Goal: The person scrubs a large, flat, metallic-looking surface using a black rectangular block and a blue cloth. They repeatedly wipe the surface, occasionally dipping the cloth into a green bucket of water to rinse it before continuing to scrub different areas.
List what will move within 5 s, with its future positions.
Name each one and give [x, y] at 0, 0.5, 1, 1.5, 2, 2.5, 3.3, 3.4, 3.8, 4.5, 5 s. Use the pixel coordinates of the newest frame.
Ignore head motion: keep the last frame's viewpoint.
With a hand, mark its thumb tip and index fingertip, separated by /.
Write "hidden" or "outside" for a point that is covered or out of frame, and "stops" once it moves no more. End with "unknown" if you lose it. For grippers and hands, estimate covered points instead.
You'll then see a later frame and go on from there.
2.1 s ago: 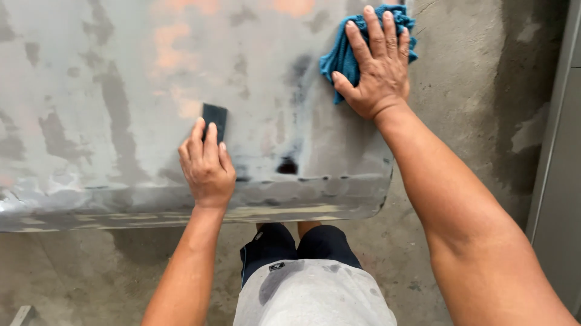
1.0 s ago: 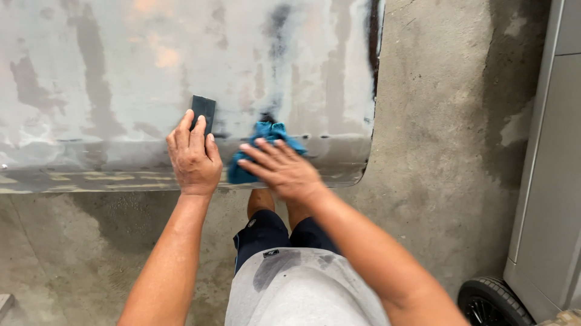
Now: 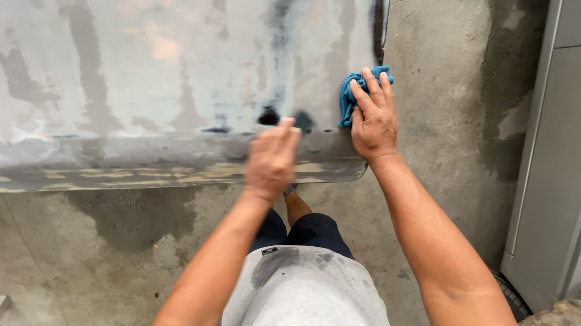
black rectangular sanding block: [298, 126] [261, 107] [185, 86] [244, 22] [301, 60] outside outside outside [237, 64] [90, 129] [92, 161]
blue cloth: [363, 94] [362, 91] [342, 64] outside outside outside outside outside outside [243, 57] [285, 87]
left hand: [287, 146]/[292, 127] [263, 134]/[265, 112] [196, 107]/[184, 86] [241, 56]/[238, 28] [275, 66]/[289, 48] outside outside outside [219, 87]/[230, 64] [108, 145]/[86, 132] [108, 175]/[88, 162]
right hand: [359, 106]/[351, 83] [349, 110]/[353, 78] [316, 89]/[320, 50] [312, 9]/outside outside outside [316, 0]/outside [315, 3]/outside [314, 1]/outside [219, 83]/[216, 38] [273, 110]/[274, 67]

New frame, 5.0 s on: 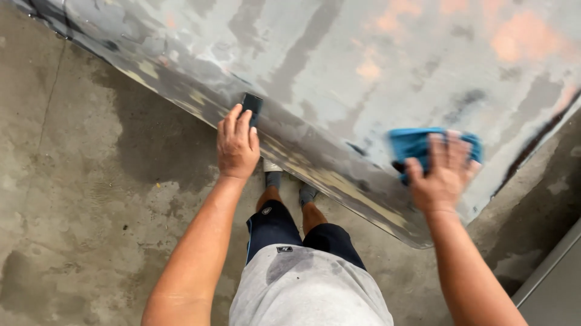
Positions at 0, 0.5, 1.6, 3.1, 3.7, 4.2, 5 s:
black rectangular sanding block: [250, 110] [200, 102] [246, 65] [266, 26] outside outside outside
blue cloth: [434, 152] [291, 62] [323, 42] [330, 41] outside [115, 6] outside
left hand: [251, 128]/[247, 110] [207, 117]/[198, 99] [241, 88]/[240, 65] [251, 44]/[260, 28] outside outside outside
right hand: [410, 161]/[435, 132] [255, 77]/[273, 40] [293, 57]/[313, 20] [300, 58]/[315, 22] outside [100, 35]/outside [91, 25]/outside

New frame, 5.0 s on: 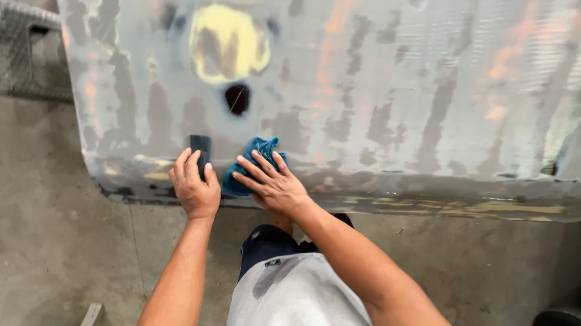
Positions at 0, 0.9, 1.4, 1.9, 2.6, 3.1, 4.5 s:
black rectangular sanding block: [200, 154] [301, 77] [330, 85] [301, 96] [236, 143] [135, 159] [103, 229]
blue cloth: [254, 167] [381, 58] [384, 60] [388, 57] [391, 48] [332, 52] [276, 150]
left hand: [208, 167]/[198, 152] [298, 97]/[297, 80] [316, 106]/[323, 88] [290, 116]/[297, 99] [237, 157]/[235, 144] [145, 173]/[129, 162] [99, 233]/[97, 221]
right hand: [256, 192]/[237, 168] [349, 63]/[368, 28] [350, 65]/[369, 31] [350, 64]/[369, 31] [348, 65]/[369, 28] [268, 80]/[286, 40] [240, 177]/[234, 162]

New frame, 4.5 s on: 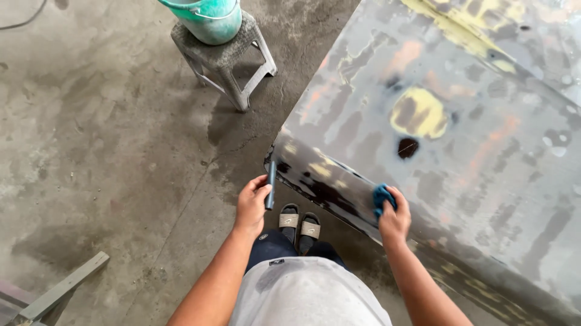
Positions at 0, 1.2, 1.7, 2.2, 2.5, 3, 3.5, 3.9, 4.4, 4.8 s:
black rectangular sanding block: [271, 185] [142, 68] outside outside outside outside outside outside outside outside
blue cloth: [383, 200] [257, 91] [229, 21] outside outside outside outside outside outside outside
left hand: [268, 186]/[269, 178] [136, 66]/[146, 60] outside outside outside outside outside outside outside outside
right hand: [387, 200]/[390, 188] [217, 47]/[223, 42] outside outside outside outside outside outside outside outside

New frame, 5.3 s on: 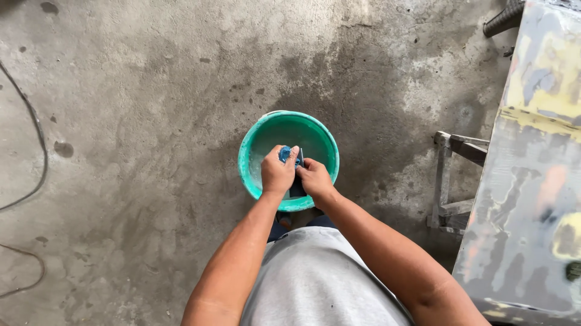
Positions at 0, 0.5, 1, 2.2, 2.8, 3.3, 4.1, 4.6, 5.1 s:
black rectangular sanding block: [298, 173] [297, 176] [301, 178] [522, 286] [557, 292] [535, 281] [508, 313] outside [503, 324]
blue cloth: [288, 156] [282, 152] [293, 162] [528, 214] [528, 208] [580, 174] outside [508, 286] [499, 298]
left hand: [297, 148]/[290, 152] [292, 147]/[283, 152] [303, 172]/[294, 148] [523, 206]/[513, 192] [520, 232]/[538, 218] [566, 202]/outside [572, 305]/outside [496, 292]/[507, 300] [483, 299]/[498, 315]
right hand: [296, 166]/[291, 167] [294, 169]/[290, 172] [297, 176]/[296, 166] [524, 286]/[526, 279] [544, 293]/[564, 295] [528, 271]/[524, 270] [500, 307]/[516, 317] outside [498, 319]/outside

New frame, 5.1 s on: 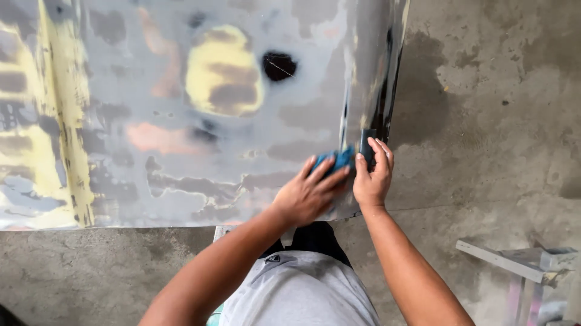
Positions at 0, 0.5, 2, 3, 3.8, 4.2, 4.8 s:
black rectangular sanding block: [368, 149] [291, 133] [270, 12] [299, 53] outside [230, 31] outside
blue cloth: [330, 167] [134, 101] [140, 38] [144, 37] [142, 42] [142, 40] [136, 38]
left hand: [329, 208]/[348, 183] [180, 113]/[149, 102] [191, 56]/[143, 22] [194, 60]/[147, 23] [193, 60]/[146, 26] [187, 60]/[144, 27] [183, 67]/[145, 28]
right hand: [360, 156]/[370, 140] [293, 151]/[288, 135] [281, 36]/[270, 19] [308, 68]/[301, 57] [335, 3]/outside [258, 44]/[235, 38] outside

